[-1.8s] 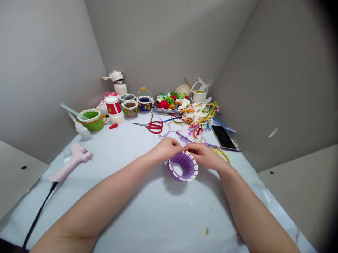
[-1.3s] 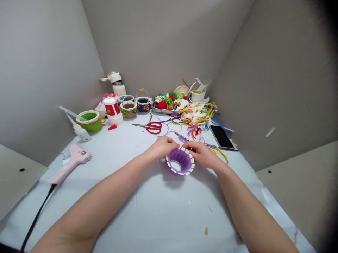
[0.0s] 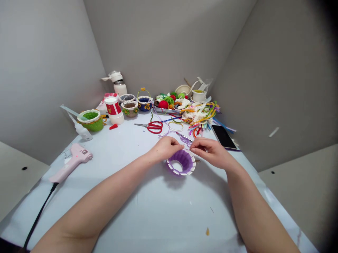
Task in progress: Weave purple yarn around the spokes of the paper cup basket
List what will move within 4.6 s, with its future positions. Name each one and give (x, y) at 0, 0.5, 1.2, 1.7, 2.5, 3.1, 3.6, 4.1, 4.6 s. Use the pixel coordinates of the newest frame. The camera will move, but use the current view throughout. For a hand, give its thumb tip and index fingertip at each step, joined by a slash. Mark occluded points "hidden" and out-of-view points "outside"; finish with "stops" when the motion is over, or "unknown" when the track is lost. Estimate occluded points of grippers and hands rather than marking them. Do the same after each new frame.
right hand: (193, 150)/(192, 152) (193, 152)/(193, 155) (192, 155)/(191, 158) (189, 153)/(188, 157) (190, 152)/(187, 155) (193, 148)/(192, 150) (197, 151)/(197, 154) (195, 154)/(193, 156) (187, 152)/(185, 155)

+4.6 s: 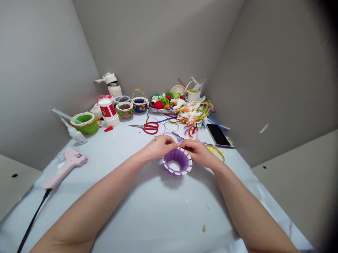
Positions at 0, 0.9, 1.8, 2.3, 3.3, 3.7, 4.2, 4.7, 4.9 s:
left hand: (180, 147)/(176, 151) (186, 139)/(179, 146) (179, 147)/(176, 151) (176, 143)/(173, 147) (178, 147)/(177, 150) (177, 146)/(176, 149) (175, 146)/(174, 148) (180, 149)/(180, 149) (179, 147)/(178, 149)
right hand: (181, 151)/(180, 154) (182, 150)/(182, 154) (187, 149)/(185, 152) (185, 150)/(183, 153) (187, 146)/(186, 149) (190, 148)/(189, 152) (186, 152)/(183, 154) (180, 150)/(180, 154) (186, 149)/(185, 150)

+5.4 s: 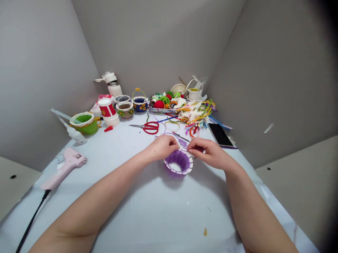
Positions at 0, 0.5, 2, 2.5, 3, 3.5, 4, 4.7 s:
right hand: (190, 151)/(189, 154) (187, 154)/(184, 156) (189, 153)/(188, 156) (181, 153)/(180, 155) (189, 149)/(189, 151) (190, 154)/(190, 156) (182, 153)/(183, 156) (189, 150)/(188, 153)

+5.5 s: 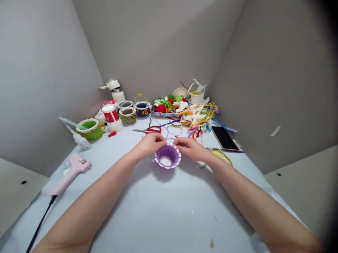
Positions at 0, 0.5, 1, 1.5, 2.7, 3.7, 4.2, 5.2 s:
paper cup basket with purple weave: (167, 157) (167, 155) (168, 157) (170, 159) (173, 161) (175, 162) stops
purple yarn strand: (172, 141) (169, 136) (172, 139) (173, 141) (174, 142) (178, 144) stops
left hand: (166, 144)/(165, 147) (170, 137)/(166, 142) (170, 145)/(170, 146) (170, 146)/(170, 147) (171, 146)/(171, 147) (173, 147)/(172, 151) (173, 147)/(172, 150) (180, 150)/(180, 150)
right hand: (174, 148)/(173, 151) (169, 143)/(169, 147) (172, 146)/(171, 149) (175, 144)/(176, 148) (176, 149)/(174, 152) (182, 148)/(182, 152) (183, 149)/(183, 153) (179, 152)/(178, 156)

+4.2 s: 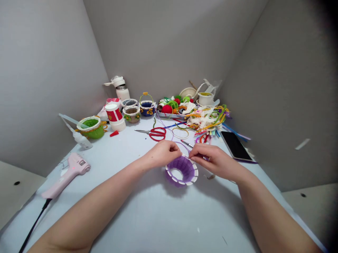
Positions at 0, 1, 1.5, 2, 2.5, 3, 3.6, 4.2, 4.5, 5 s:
purple yarn strand: (188, 153) (187, 151) (190, 153) (191, 155) (183, 148) (185, 150) (188, 154) (186, 151) (185, 151) (189, 153)
left hand: (181, 154)/(179, 157) (189, 159)/(188, 158) (183, 156)/(183, 160) (182, 156)/(182, 160) (176, 151)/(174, 154) (183, 155)/(182, 156) (180, 153)/(178, 157) (185, 156)/(184, 157) stops
right hand: (193, 158)/(192, 162) (187, 160)/(185, 164) (196, 157)/(195, 160) (198, 160)/(197, 164) (185, 157)/(182, 160) (187, 159)/(185, 161) (196, 159)/(192, 162) (186, 160)/(184, 164) (186, 159)/(184, 163) (191, 157)/(192, 161)

